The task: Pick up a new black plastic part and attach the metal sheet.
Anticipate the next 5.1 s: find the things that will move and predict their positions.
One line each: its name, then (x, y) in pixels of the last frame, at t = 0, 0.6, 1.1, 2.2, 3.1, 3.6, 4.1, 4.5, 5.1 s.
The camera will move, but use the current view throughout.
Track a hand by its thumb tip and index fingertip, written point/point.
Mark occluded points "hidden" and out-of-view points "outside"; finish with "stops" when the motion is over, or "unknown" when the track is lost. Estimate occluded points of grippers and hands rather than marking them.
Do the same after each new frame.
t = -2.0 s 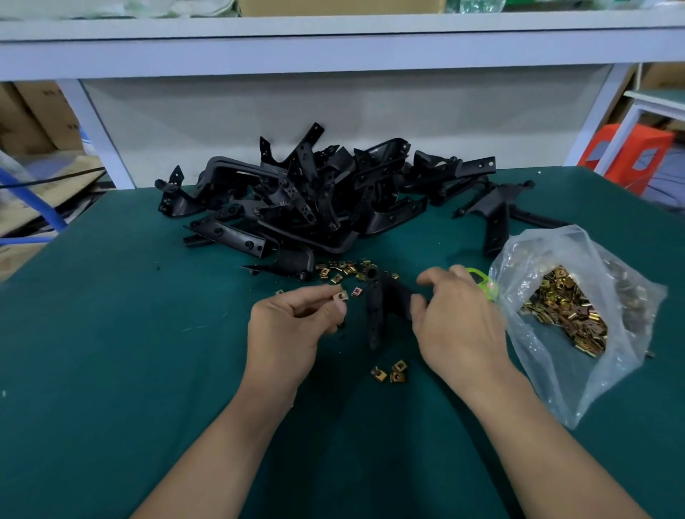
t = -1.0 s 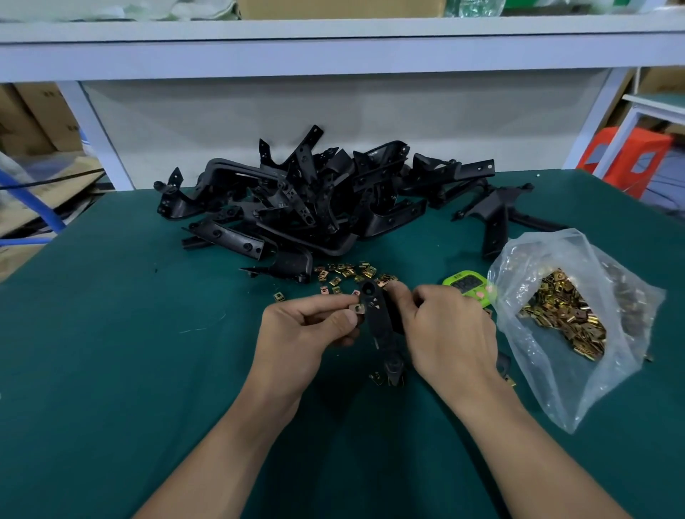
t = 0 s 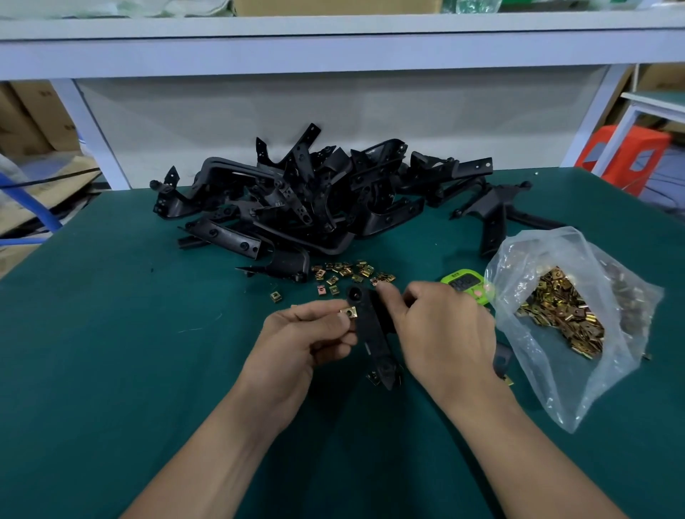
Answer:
black plastic bracket: (377, 325) (371, 340) (369, 340) (394, 318) (393, 300) (391, 300) (392, 298) (398, 292) (392, 297)
brass metal clip: (349, 312) (345, 329) (349, 322) (374, 298) (363, 280) (361, 283) (361, 281) (368, 274) (361, 281)
brass metal clip: hidden hidden hidden hidden (346, 349) (348, 327) (347, 361) (349, 353) (353, 341)
left hand: (349, 324)/(354, 310) (346, 346)/(358, 298) (362, 338)/(364, 307) (370, 357)/(385, 361) (339, 348)/(354, 340) (338, 322)/(360, 321) (333, 340)/(355, 334) (355, 365)/(358, 355) (337, 315)/(349, 291)
right hand: (381, 278)/(417, 323) (366, 294)/(416, 330) (357, 298)/(397, 334) (398, 278)/(422, 328) (396, 316)/(398, 293) stops

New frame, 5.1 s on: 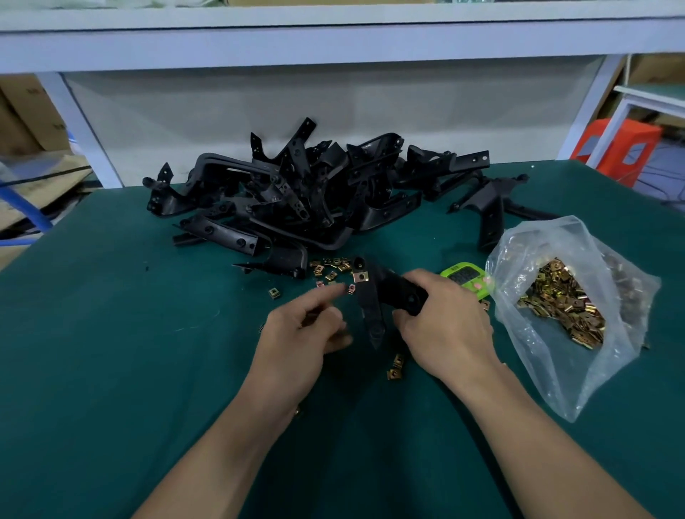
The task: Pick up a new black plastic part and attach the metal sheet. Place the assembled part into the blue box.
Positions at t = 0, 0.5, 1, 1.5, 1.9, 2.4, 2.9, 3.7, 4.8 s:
black plastic bracket: (392, 291) (389, 291) (387, 290) (384, 294) (373, 288) (373, 290) (368, 280) outside hidden
brass metal clip: (361, 276) (358, 276) (356, 276) (352, 283) (343, 277) (342, 283) (339, 266) outside hidden
brass metal clip: (354, 336) (357, 326) (355, 326) (352, 323) (342, 314) (338, 308) (335, 303) hidden hidden
left hand: (337, 311)/(348, 286) (349, 329)/(352, 308) (347, 324)/(343, 306) (346, 321)/(345, 303) (334, 313)/(327, 292) (351, 316)/(358, 300) (350, 311)/(342, 333) outside unknown
right hand: (399, 307)/(401, 288) (391, 310)/(391, 285) (389, 309)/(389, 284) (386, 313)/(387, 289) (384, 309)/(384, 290) (385, 305)/(386, 287) (368, 302)/(382, 290) outside outside

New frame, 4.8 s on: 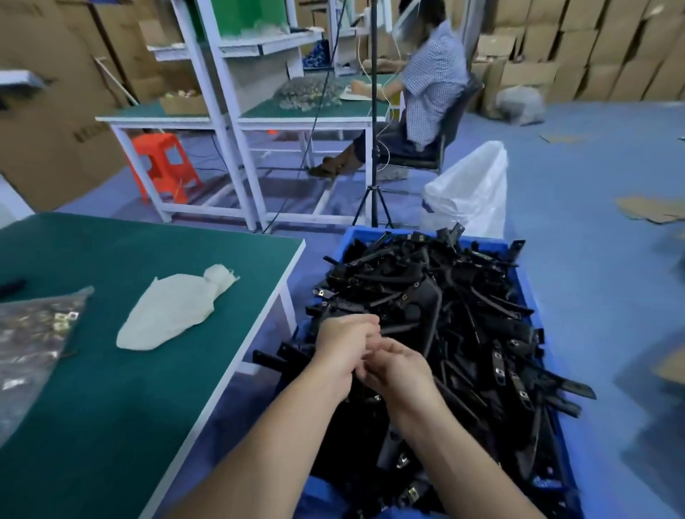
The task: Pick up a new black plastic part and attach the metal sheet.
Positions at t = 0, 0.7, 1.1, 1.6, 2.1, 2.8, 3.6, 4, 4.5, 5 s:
left hand: (371, 332)/(381, 321) outside outside outside outside outside outside outside outside outside
right hand: (365, 362)/(358, 349) outside outside outside outside outside outside outside outside outside

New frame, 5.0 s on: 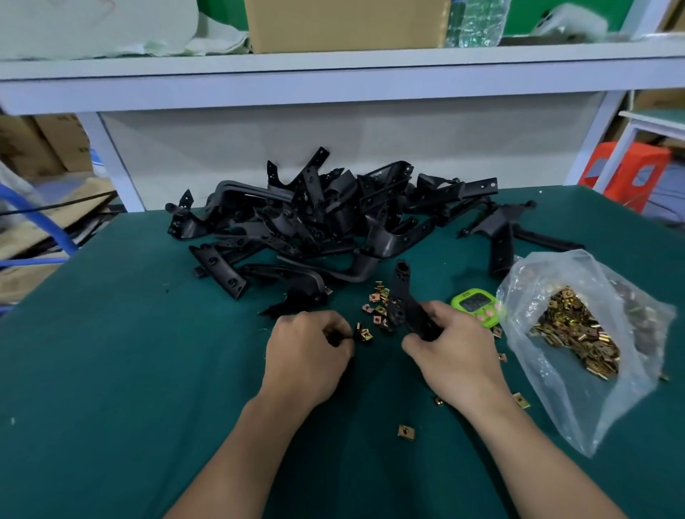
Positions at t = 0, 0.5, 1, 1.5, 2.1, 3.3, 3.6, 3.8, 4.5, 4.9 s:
black plastic bracket: (411, 310) (402, 319) (394, 320) (396, 320) (398, 320) (392, 322) (389, 329) (389, 328) (385, 337) (380, 328)
brass metal clip: hidden hidden hidden hidden hidden (352, 321) (351, 323) (345, 319) (353, 337) (354, 317)
left hand: (349, 336)/(351, 335) (327, 318)/(340, 318) (339, 313)/(341, 306) (330, 313)/(330, 286) (339, 340)/(341, 337) (343, 314)/(362, 322) (344, 316)/(355, 324) (345, 327)/(346, 309) (351, 343)/(350, 314) (343, 314)/(355, 308)
right hand: (409, 338)/(403, 317) (404, 344)/(400, 314) (407, 347)/(401, 314) (408, 345)/(400, 314) (404, 345)/(399, 312) (410, 349)/(391, 304) (410, 353)/(387, 310) (409, 353)/(387, 307) (411, 359)/(382, 320) (400, 354)/(387, 325)

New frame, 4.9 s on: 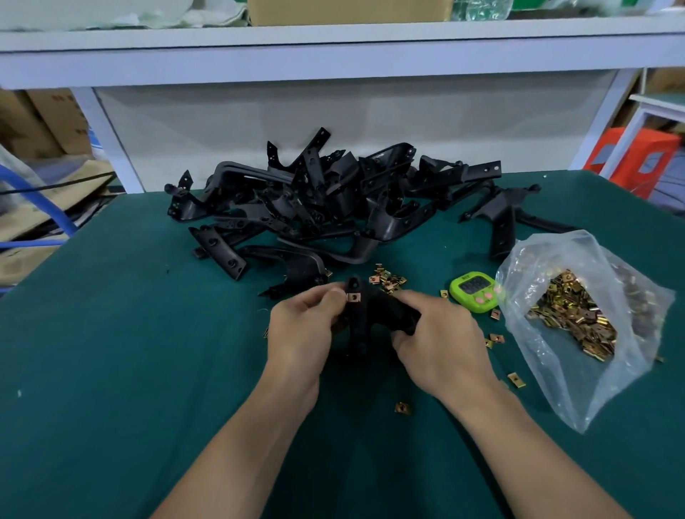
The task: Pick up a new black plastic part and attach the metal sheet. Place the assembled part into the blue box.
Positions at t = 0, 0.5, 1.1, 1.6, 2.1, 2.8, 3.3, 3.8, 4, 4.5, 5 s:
black plastic bracket: (379, 308) (380, 304) (397, 298) (405, 294) (394, 302) (398, 299) (392, 301) (389, 300) (390, 293) (394, 293) (398, 291)
brass metal clip: (353, 297) (356, 290) (374, 279) (384, 270) (366, 286) (370, 288) (365, 296) (360, 298) (360, 290) (363, 287) (370, 276)
brass metal clip: (402, 408) (402, 408) (364, 346) (334, 299) (345, 308) (362, 321) hidden hidden hidden (361, 320) (367, 311)
left hand: (342, 294)/(354, 288) (364, 308)/(351, 313) (411, 389)/(415, 388) (334, 299)/(342, 288) (356, 300)/(360, 323) (358, 318)/(368, 321) (369, 327)/(369, 347) (383, 322)/(364, 353) (376, 312)/(369, 344) (376, 310)/(355, 350) (381, 318)/(365, 343)
right hand: (398, 333)/(385, 306) (399, 327)/(388, 299) (414, 323)/(405, 301) (413, 318)/(409, 296) (404, 326)/(394, 292) (407, 321)/(397, 283) (406, 322)/(397, 283) (406, 323)/(394, 289) (405, 318)/(398, 293) (404, 316)/(396, 285) (405, 316)/(399, 290)

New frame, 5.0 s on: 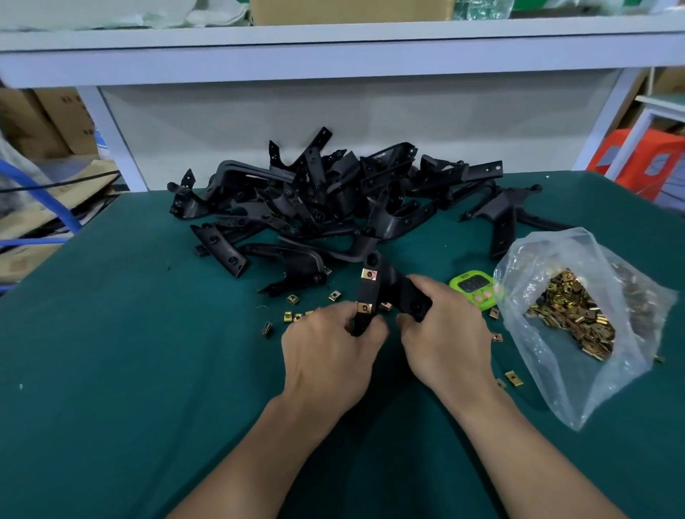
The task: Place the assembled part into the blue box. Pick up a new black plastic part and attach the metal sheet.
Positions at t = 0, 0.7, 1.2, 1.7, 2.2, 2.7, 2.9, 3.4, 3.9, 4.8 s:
black plastic bracket: (396, 289) (473, 307) hidden hidden hidden hidden hidden hidden hidden hidden
black plastic bracket: (339, 255) (339, 255) (339, 255) (339, 255) (339, 255) (339, 255) (339, 255) (322, 250) (370, 174) (354, 349)
brass metal clip: (368, 274) (408, 279) outside hidden hidden hidden hidden hidden hidden hidden
left hand: (378, 315)/(362, 341) (430, 285)/(424, 254) outside outside outside (447, 310)/(458, 299) (335, 315)/(323, 290) (327, 311)/(334, 308) (306, 298)/(310, 280) (309, 307)/(317, 291)
right hand: (404, 314)/(397, 288) (503, 387)/(479, 300) unknown

